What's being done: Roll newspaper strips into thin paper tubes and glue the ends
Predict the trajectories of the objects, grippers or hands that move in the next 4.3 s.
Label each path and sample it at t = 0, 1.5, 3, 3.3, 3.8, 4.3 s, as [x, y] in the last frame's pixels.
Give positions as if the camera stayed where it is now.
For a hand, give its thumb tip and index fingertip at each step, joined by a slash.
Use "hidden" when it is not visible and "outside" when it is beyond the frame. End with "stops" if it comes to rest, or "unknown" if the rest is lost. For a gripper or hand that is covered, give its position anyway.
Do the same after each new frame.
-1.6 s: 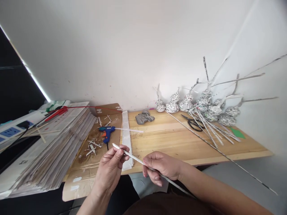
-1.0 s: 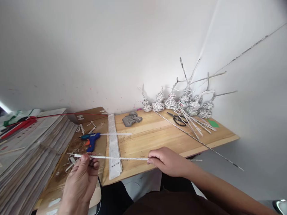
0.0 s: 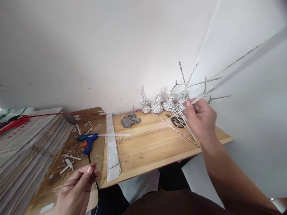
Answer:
rolled newspaper tube: [191, 105] [191, 142] [176, 133] [170, 131] [168, 129] [168, 129]
rolled newspaper tube: [189, 139] [189, 139] [176, 131] [170, 129] stops
crumpled gray cloth: [130, 120] [130, 120] [130, 120] [130, 120] [130, 120] [122, 118]
left hand: [91, 169]/[91, 167] [96, 170]/[98, 168] [97, 170]/[99, 169] [95, 174]/[98, 176] [109, 173]/[114, 163] [98, 178]/[100, 167]
right hand: [187, 103]/[185, 105] [174, 133]/[187, 141] [164, 128]/[161, 126] [156, 124]/[156, 121] [138, 123]/[138, 118] [123, 117]/[127, 113]

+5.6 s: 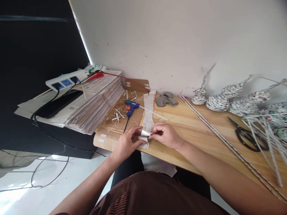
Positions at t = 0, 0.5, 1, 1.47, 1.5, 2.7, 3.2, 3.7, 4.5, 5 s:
long newspaper strip: [148, 116] [148, 114] [148, 114] [150, 124] [151, 125] [212, 98] [194, 110] [188, 114] [181, 117] [179, 117]
long newspaper strip: [145, 131] [147, 121] [149, 120] [150, 127] [150, 129] hidden [156, 107] [169, 78] [148, 122] [146, 121]
left hand: [144, 141]/[142, 128] [147, 132]/[144, 131] [145, 132]/[142, 130] [156, 152]/[151, 150] [157, 154]/[151, 151] unknown
right hand: [149, 137]/[153, 137] [153, 133]/[156, 131] [154, 125]/[154, 131] [156, 128]/[151, 132] [156, 128]/[151, 131] [228, 86]/[226, 88] [203, 96]/[201, 99] [193, 100]/[192, 101] [186, 105]/[185, 108] [185, 106]/[183, 108]

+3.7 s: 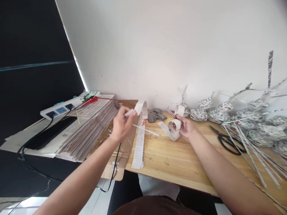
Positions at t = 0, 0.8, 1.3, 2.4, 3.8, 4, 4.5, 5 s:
long newspaper strip: [174, 127] [169, 130] [168, 130] [168, 130] [169, 166] [164, 167] [165, 163] [165, 156]
long newspaper strip: [142, 109] [137, 140] [138, 139] [140, 135] stops
left hand: [135, 113]/[131, 113] [145, 127]/[146, 127] [146, 120]/[144, 115] [151, 120]/[152, 117] [165, 207]/[166, 209] [158, 202]/[161, 203] [162, 180]/[161, 190] [155, 120]/[157, 126]
right hand: [176, 115]/[176, 115] [171, 120]/[171, 122] [170, 120]/[170, 122] [170, 120]/[170, 122] [171, 121]/[170, 121] [169, 121]/[167, 123] [164, 125]/[160, 129] [166, 120]/[161, 123]

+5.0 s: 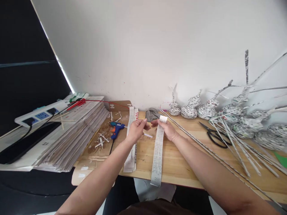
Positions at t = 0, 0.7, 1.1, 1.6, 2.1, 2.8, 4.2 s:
left hand: [146, 120]/[149, 126] [156, 119]/[154, 119] [155, 118]/[156, 118] [153, 116]/[153, 115] [152, 122]/[153, 117] [157, 127]/[157, 125] [151, 122]/[153, 122]
right hand: [157, 120]/[152, 122] [157, 119]/[155, 125] [157, 119]/[155, 125] [157, 119]/[155, 125] [158, 119]/[154, 120] [157, 119]/[151, 119] [159, 119]/[159, 116]

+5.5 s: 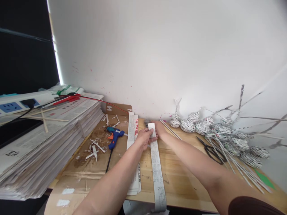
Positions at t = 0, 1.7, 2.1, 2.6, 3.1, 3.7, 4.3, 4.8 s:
long newspaper strip: [157, 168] [156, 170] [158, 174] [159, 172] [158, 172] [158, 171] [158, 171] [160, 171]
left hand: [155, 129]/[156, 130] [159, 134]/[160, 134] [164, 137]/[165, 138] [166, 137]/[165, 139] [167, 138]/[166, 141] [167, 137]/[167, 142] [169, 141]/[168, 143] [172, 142]/[171, 146]
right hand: [149, 122]/[149, 126] [159, 129]/[157, 124] [166, 133]/[165, 138] [168, 136]/[163, 137] [167, 137]/[163, 140] [168, 136]/[164, 139] [167, 136]/[165, 138] [168, 136]/[169, 141]

